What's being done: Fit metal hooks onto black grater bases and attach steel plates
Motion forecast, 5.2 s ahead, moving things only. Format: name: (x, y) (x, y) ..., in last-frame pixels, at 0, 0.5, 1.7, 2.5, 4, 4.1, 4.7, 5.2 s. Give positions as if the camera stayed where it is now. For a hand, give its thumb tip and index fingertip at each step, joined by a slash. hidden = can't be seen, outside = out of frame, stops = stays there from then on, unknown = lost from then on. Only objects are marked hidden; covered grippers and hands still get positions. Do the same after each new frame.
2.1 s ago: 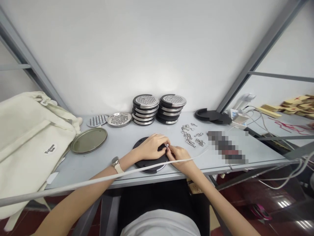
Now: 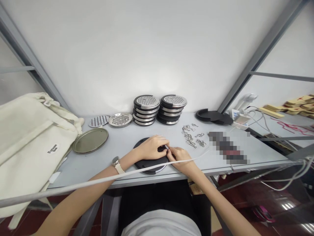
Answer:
right hand: (168, 151)/(168, 155) (169, 151)/(170, 155) (170, 151)/(170, 154) (170, 151)/(170, 155) (170, 150)/(169, 152) (170, 149)/(169, 151) (169, 149)/(168, 149) (169, 150)/(167, 148)

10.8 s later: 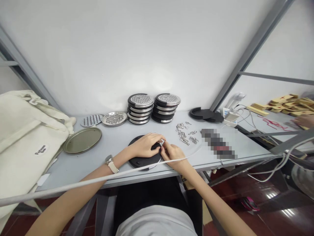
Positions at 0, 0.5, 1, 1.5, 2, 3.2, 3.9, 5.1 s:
right hand: (163, 148)/(163, 147) (163, 148)/(162, 147) (164, 146)/(161, 147) (164, 146)/(161, 147) (164, 147)/(160, 145) (166, 147)/(165, 148) (164, 146)/(160, 142) (165, 146)/(161, 143)

